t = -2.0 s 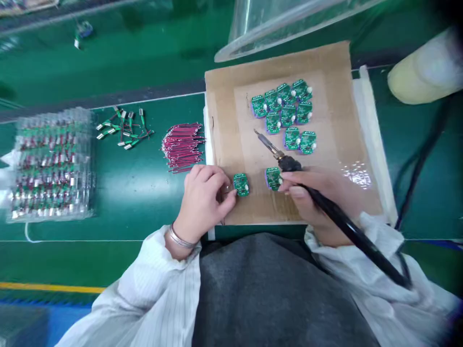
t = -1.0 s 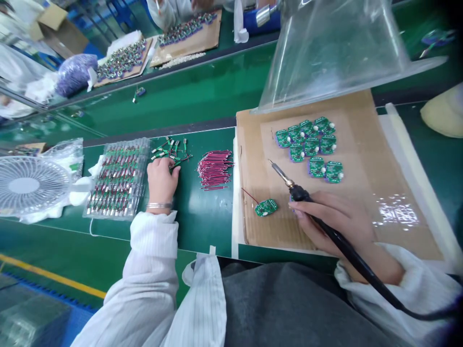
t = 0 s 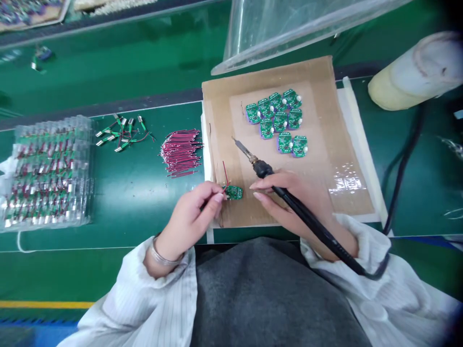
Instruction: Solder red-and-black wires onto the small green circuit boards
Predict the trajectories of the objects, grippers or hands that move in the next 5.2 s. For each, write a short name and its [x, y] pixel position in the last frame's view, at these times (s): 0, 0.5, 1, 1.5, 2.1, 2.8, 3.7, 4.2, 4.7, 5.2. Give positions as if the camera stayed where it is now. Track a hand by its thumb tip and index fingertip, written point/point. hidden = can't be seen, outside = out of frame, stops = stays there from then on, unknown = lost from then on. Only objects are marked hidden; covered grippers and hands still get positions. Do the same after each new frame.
black soldering iron: [288, 199] [276, 202] [300, 195] [301, 195] [304, 203] [306, 201] [337, 189] [334, 198] [327, 196] [325, 198]
USB connector with red-and-black leads: [222, 197] [227, 191] [243, 194] [245, 198] [246, 194] [247, 194] [230, 195] stops
left hand: [221, 197]/[224, 202] [225, 200]/[231, 197] [243, 201]/[243, 210] [246, 203]/[244, 212] [244, 202]/[245, 210] [246, 200]/[246, 203] [234, 194]/[234, 198] stops
right hand: [257, 192]/[255, 188] [250, 198]/[250, 189] [250, 195]/[260, 185] [251, 197]/[260, 186] [255, 192]/[262, 191] [255, 192]/[265, 186] [291, 188]/[301, 168] [294, 201]/[297, 188] [289, 196]/[289, 191] [290, 198]/[288, 192]

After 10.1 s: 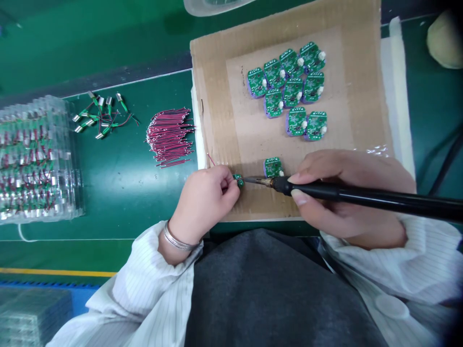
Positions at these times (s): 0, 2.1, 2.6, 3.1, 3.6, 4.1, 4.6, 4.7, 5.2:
black soldering iron: [346, 194] hidden outside [447, 198] [378, 212] [366, 206] [364, 207] [364, 207] [382, 197]

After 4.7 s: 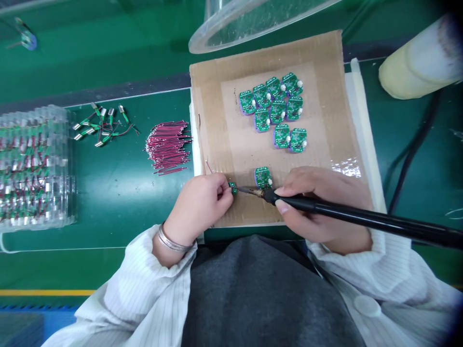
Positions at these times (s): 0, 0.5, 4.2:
black soldering iron: [334, 210] [347, 202] hidden
small green circuit board: [231, 188] [231, 187] [16, 18]
USB connector with red-and-black leads: [221, 193] [222, 192] outside
left hand: [226, 191]/[223, 199] [225, 192]/[222, 200] [177, 176]/[179, 179]
right hand: [280, 199]/[282, 196] [292, 194]/[297, 190] unknown

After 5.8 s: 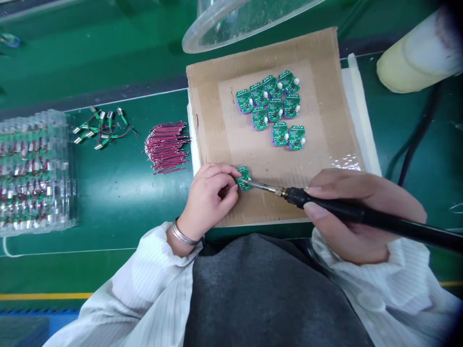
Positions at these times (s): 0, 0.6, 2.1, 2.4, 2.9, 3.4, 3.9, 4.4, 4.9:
black soldering iron: [351, 211] [335, 218] [336, 221] [333, 220] [333, 221] [289, 207] [265, 199] [262, 197] [314, 190]
small green circuit board: [244, 178] [243, 178] [244, 178] [244, 177] [244, 177] [244, 178] [236, 189] [231, 187] [239, 183]
USB connector with red-and-black leads: hidden hidden hidden hidden hidden hidden hidden [103, 152] [243, 182]
red-and-black wire: [234, 185] [234, 184] [235, 185] [234, 184] [235, 184] [235, 184] [220, 177] [221, 169] [224, 165]
left hand: [235, 185]/[237, 192] [234, 184]/[237, 192] [234, 185]/[237, 192] [234, 184]/[237, 191] [234, 184]/[237, 191] [234, 185]/[236, 191] [147, 172]/[151, 171] [108, 157]/[108, 155] [234, 192]/[234, 198]
right hand: [300, 202]/[312, 195] [284, 203]/[285, 203] [290, 205]/[292, 206] stops

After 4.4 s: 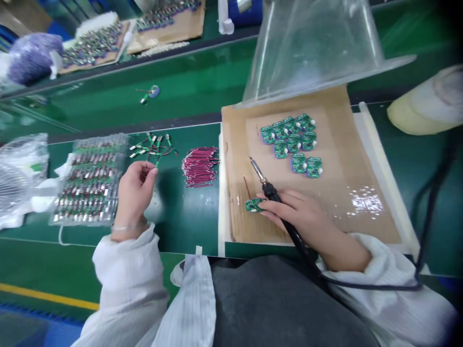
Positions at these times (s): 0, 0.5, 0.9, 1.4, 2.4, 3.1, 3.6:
black soldering iron: [284, 218] [334, 214] [341, 214] [355, 214] [350, 215] stops
USB connector with red-and-black leads: [155, 166] [269, 201] [283, 202] [288, 203] stops
left hand: [158, 170]/[157, 168] [261, 208]/[260, 213] [277, 211]/[277, 217] [281, 208]/[287, 219] [285, 211]/[282, 230] [285, 210]/[282, 215] [283, 209]/[280, 215]
right hand: [270, 213]/[259, 206] [288, 205]/[292, 198] [286, 208]/[303, 197] [292, 208]/[323, 197] [290, 212]/[318, 202] stops

